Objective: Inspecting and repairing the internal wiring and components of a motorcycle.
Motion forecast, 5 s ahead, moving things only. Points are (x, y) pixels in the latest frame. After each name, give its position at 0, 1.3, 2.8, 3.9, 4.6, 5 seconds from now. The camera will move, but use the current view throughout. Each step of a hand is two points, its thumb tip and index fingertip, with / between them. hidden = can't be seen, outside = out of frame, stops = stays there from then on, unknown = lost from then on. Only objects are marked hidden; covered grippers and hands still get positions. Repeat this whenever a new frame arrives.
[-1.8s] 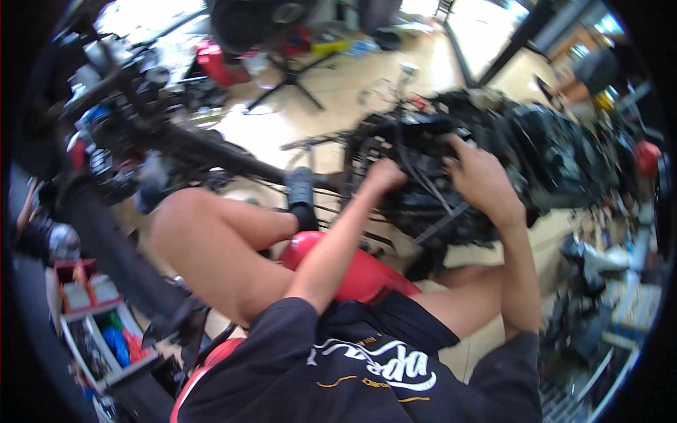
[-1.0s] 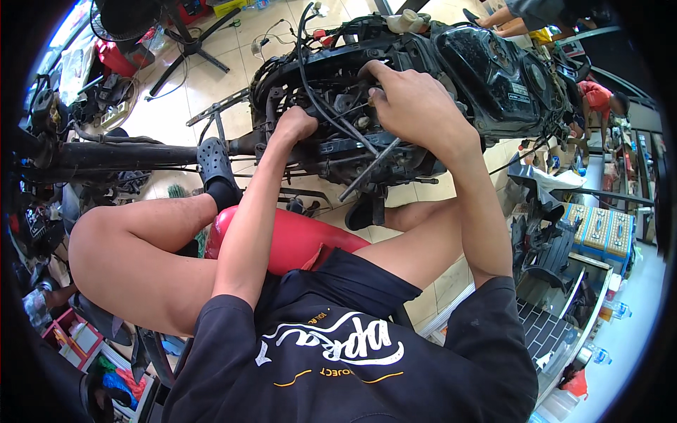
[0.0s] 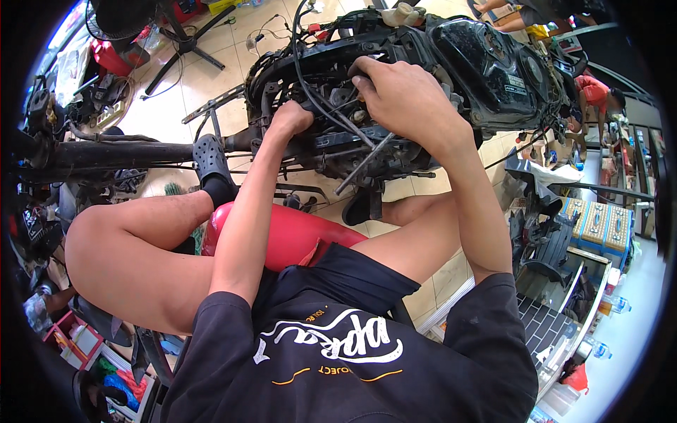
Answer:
long screwdriver with amber handle: (349, 100) (318, 81) (454, 155) (360, 94) (336, 127) (335, 121)
left hand: (306, 116)/(298, 117) (263, 93)/(266, 84) (325, 98)/(330, 90) (382, 97)/(367, 117) (360, 122)/(348, 138) (358, 112)/(351, 126)
right hand: (367, 86)/(366, 75) (359, 70)/(358, 68) (500, 172)/(487, 175) (632, 200)/(613, 151) unknown

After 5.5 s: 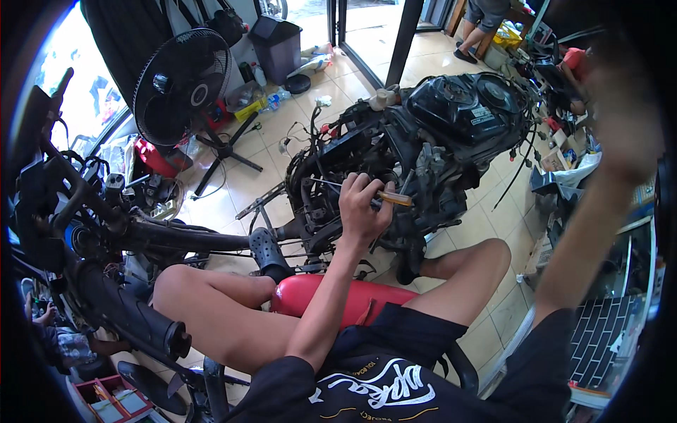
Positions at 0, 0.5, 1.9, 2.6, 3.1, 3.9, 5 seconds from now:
long screwdriver with amber handle: (365, 191) (386, 172) (400, 192) (418, 160) (482, 154) (476, 155) (412, 205)
short black tube piece: hidden hidden (309, 130) (371, 199) (399, 210) hidden hidden
left hand: (393, 188)/(385, 190) (388, 184)/(387, 167) (299, 141)/(312, 130) (360, 213)/(370, 194) (403, 216)/(412, 200) (440, 264)/(453, 247) (312, 186)/(320, 189)
right hand: (535, 94)/(515, 84) (407, 183)/(403, 173) (424, 222)/(411, 211) (392, 195)/(381, 190) (445, 191)/(424, 188) (445, 193)/(431, 197) (447, 209)/(447, 205)

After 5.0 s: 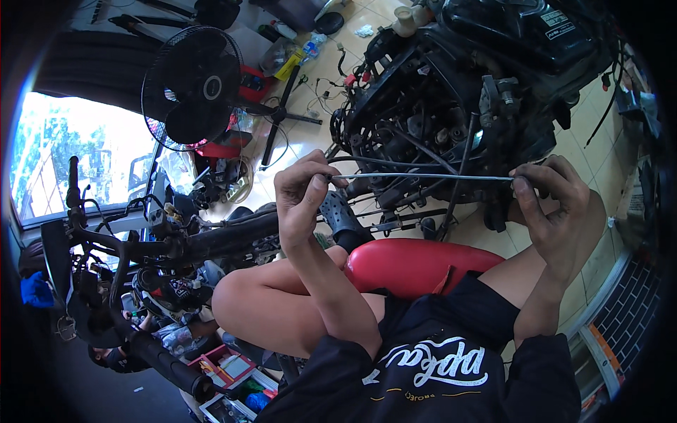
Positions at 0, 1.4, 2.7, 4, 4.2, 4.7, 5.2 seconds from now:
long screwdriver with amber handle: (465, 178) (481, 202) (476, 192) (479, 210) (476, 215) (481, 209) (487, 205)
left hand: (322, 179)/(340, 173) (373, 195)/(376, 186) (363, 174)/(362, 168) (376, 196)/(377, 188) (373, 197)/(375, 189) (381, 196)/(384, 187) (387, 197)/(387, 188)
right hand: (518, 176)/(518, 167) (533, 220)/(529, 205) (535, 231)/(529, 210) (531, 240)/(528, 220) (524, 242)/(523, 222) (536, 238)/(532, 216) (540, 234)/(541, 208)

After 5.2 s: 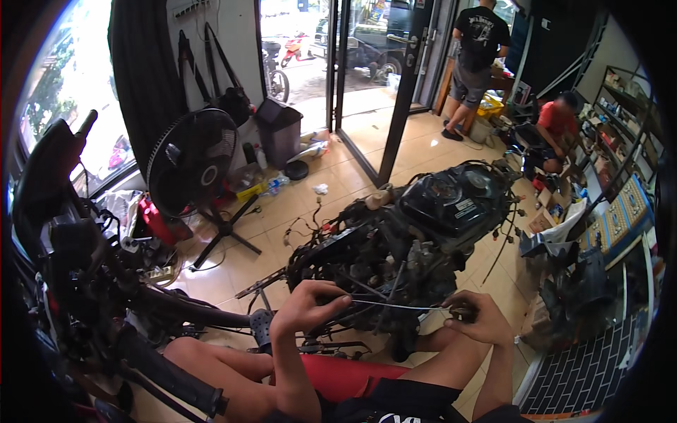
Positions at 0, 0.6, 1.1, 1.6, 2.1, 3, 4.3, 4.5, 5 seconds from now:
long screwdriver with amber handle: (413, 308) (426, 312) (424, 312) (425, 309) (426, 323) (431, 347) stops
left hand: (350, 302)/(346, 300) (361, 300)/(356, 296) (360, 299)/(359, 294) (358, 297)/(354, 288) (364, 314)/(360, 304) (363, 333)/(361, 320) stops
right hand: (447, 321)/(446, 308) (459, 318)/(456, 315) (460, 313)/(457, 314) (462, 313)/(458, 305) (462, 331)/(459, 321) (474, 359)/(475, 348) stops

